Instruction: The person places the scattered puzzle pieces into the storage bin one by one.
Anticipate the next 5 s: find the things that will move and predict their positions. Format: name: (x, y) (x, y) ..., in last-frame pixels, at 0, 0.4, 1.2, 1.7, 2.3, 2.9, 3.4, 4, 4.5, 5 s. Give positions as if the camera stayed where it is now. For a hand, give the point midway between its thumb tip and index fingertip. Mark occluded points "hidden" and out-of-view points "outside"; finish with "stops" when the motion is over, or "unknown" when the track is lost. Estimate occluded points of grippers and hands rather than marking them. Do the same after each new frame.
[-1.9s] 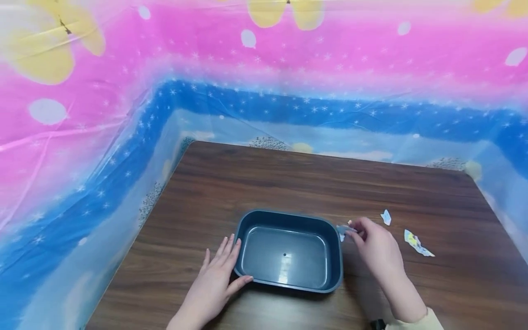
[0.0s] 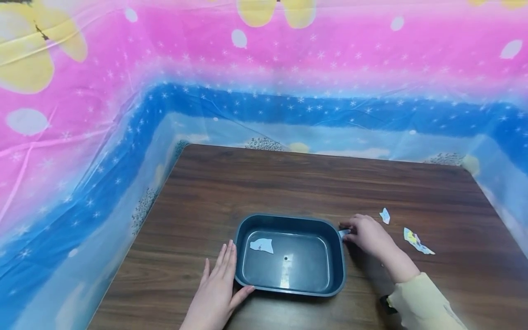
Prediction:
small triangular white puzzle piece: (344, 234) (343, 236) (318, 214) (288, 234) (284, 243) stops
right hand: (333, 226) (337, 232) (317, 214) (287, 233) (283, 238) (301, 217) (340, 216) (341, 222) (338, 225) (337, 227)

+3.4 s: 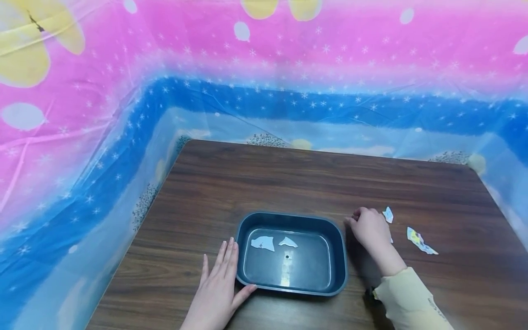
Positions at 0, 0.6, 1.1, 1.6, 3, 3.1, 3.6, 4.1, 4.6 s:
tiny orange puzzle piece: hidden hidden (355, 223) (352, 224) (308, 248) stops
right hand: (343, 215) (344, 220) (341, 224) (339, 226) (303, 242) (303, 237) (351, 215) (366, 226) (370, 231)

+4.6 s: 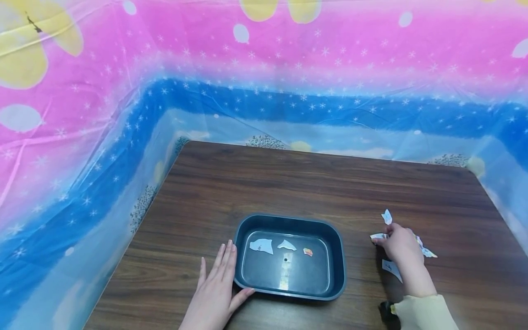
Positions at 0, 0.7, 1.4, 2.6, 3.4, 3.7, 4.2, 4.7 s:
squarish printed white puzzle piece: (380, 237) (360, 217) (254, 261) (255, 274) stops
small pointed white puzzle piece: (387, 216) (387, 216) (387, 216) (387, 216) (379, 214) (375, 215) (356, 205) (291, 238)
right hand: (369, 233) (355, 212) (256, 254) (349, 212) (370, 218) (367, 216) (347, 205) (287, 236)

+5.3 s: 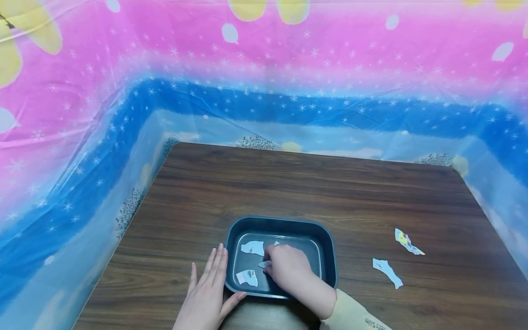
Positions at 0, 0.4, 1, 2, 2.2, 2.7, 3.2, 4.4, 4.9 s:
long white puzzle piece: (388, 271) (388, 271) hidden (383, 271) (381, 272) (317, 251) (290, 273) stops
right hand: (260, 260) (267, 250) (350, 239) (375, 264) (374, 260) (314, 237) (284, 260) (380, 229) (396, 238)

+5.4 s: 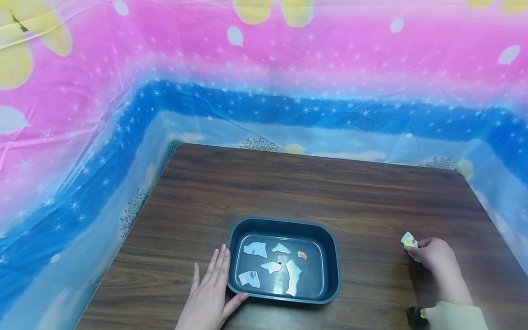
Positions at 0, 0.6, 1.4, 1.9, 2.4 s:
long yellow-patterned puzzle piece: (410, 244) (393, 227) (312, 271) (310, 273) (314, 278)
right hand: (400, 245) (383, 215) (306, 254) (309, 265) (306, 254)

